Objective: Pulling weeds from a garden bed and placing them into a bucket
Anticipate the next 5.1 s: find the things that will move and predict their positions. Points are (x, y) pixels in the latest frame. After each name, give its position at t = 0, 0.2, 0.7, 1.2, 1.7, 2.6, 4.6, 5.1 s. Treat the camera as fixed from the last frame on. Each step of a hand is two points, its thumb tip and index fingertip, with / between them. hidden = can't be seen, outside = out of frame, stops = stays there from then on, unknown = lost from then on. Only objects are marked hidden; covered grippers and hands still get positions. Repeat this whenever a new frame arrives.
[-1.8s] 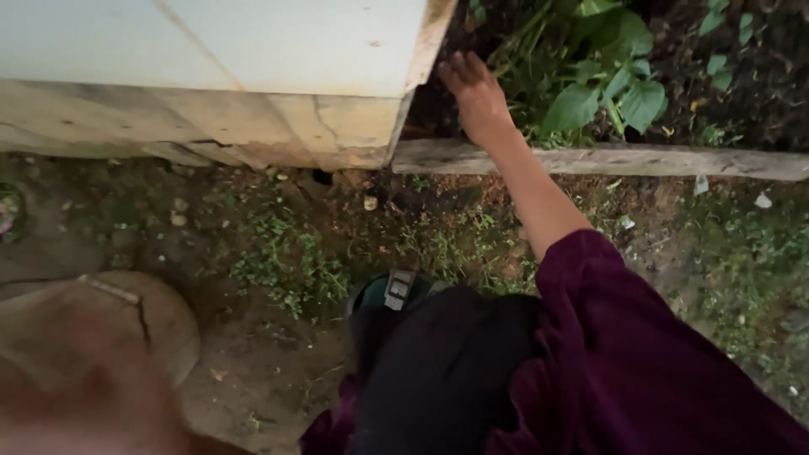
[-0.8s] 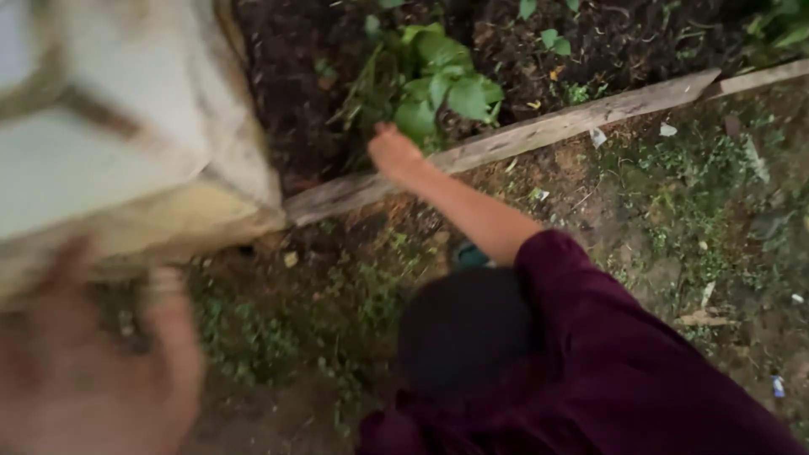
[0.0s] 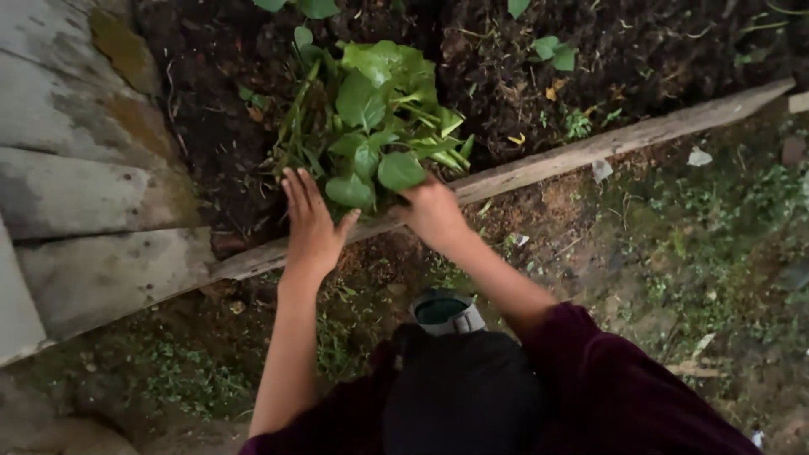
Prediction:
left hand: (359, 212)/(302, 171) (360, 207)/(315, 166) (363, 206)/(320, 164) (369, 232)/(304, 192) (381, 239)/(323, 200) (392, 243)/(328, 202) unknown
right hand: (392, 212)/(395, 196) (374, 211)/(375, 201) (456, 125)/(456, 131) (506, 29)/(501, 28) (514, 34)/(507, 23) (433, 38)/(442, 18) (462, 75)/(459, 71) (443, 151)/(442, 140)

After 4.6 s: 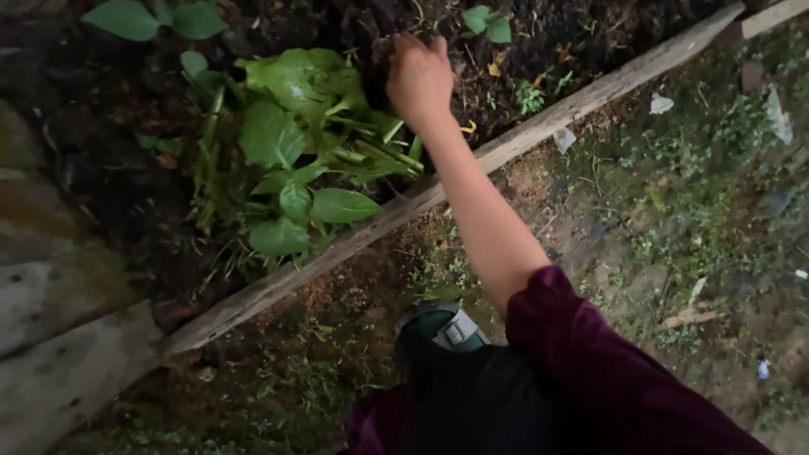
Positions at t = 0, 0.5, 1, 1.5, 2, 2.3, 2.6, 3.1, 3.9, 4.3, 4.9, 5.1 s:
pile of loose green stems and leaves: (284, 152) (287, 147) (286, 156) (281, 169) (278, 167) (278, 167) (279, 161) (285, 156) (293, 164) (292, 161) (287, 152) (294, 148)
right hand: (399, 60)/(395, 56) (395, 152)/(391, 141) (469, 131)/(475, 113) (403, 181)/(412, 181) (414, 182)/(422, 159) (260, 257)/(229, 258) (251, 267)/(184, 242) (263, 238)/(219, 233) (305, 253)/(290, 261) (303, 233)/(296, 236) (213, 253)/(186, 222) (223, 242)/(226, 219)

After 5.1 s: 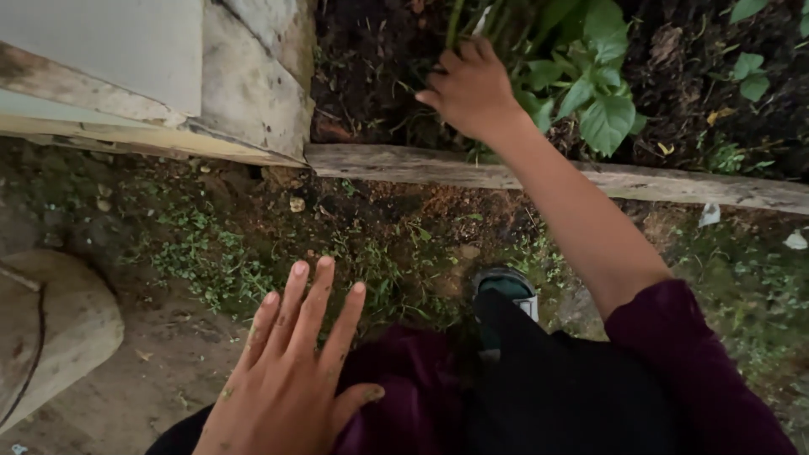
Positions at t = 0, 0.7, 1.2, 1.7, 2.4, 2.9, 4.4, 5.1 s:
pile of loose green stems and leaves: (512, 66) (520, 56) (523, 62) (518, 64) (516, 85) (520, 81) (509, 72) (504, 73)
left hand: (381, 398)/(364, 289) (369, 398)/(344, 282) (365, 388)/(335, 273) (376, 397)/(355, 282) (376, 378)/(377, 277) (358, 364)/(353, 271) (357, 344)/(361, 259) (355, 353)/(356, 262)
right hand: (418, 96)/(428, 81) (458, 39)/(489, 50) (463, 30)/(468, 35) (414, 129)/(403, 92) (499, 171)/(485, 169) (642, 166)/(621, 178) (564, 151)/(562, 152) (571, 161)/(569, 151)

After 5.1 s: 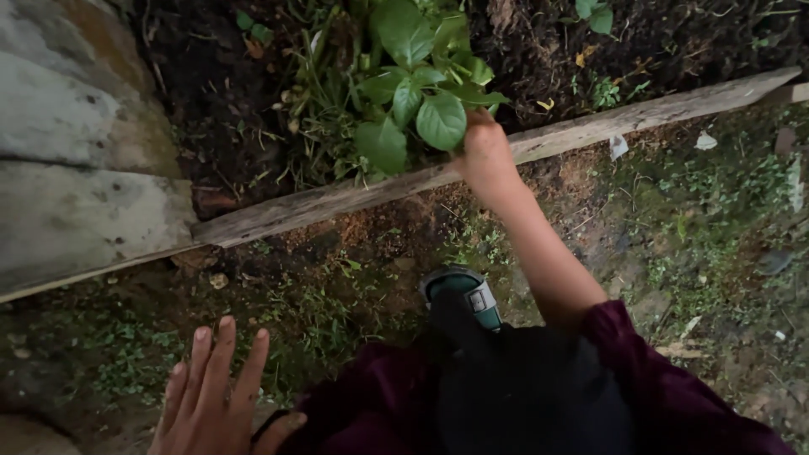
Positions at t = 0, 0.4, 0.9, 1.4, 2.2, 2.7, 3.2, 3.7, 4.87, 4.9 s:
left hand: (301, 421)/(265, 335) (303, 418)/(267, 334) (306, 421)/(267, 336) (303, 423)/(265, 339) (301, 421)/(264, 339) (241, 378)/(246, 336) (246, 384)/(247, 337) (242, 384)/(244, 340) (259, 388)/(258, 342) (254, 386)/(257, 342)
right hand: (460, 148)/(454, 140) (450, 147)/(464, 144) (460, 148)/(478, 153) (503, 115)/(494, 116) (510, 117)/(507, 107) (511, 120)/(513, 101) (508, 123)/(508, 106) (502, 124)/(502, 110) (487, 134)/(489, 122) (488, 134)/(490, 122)

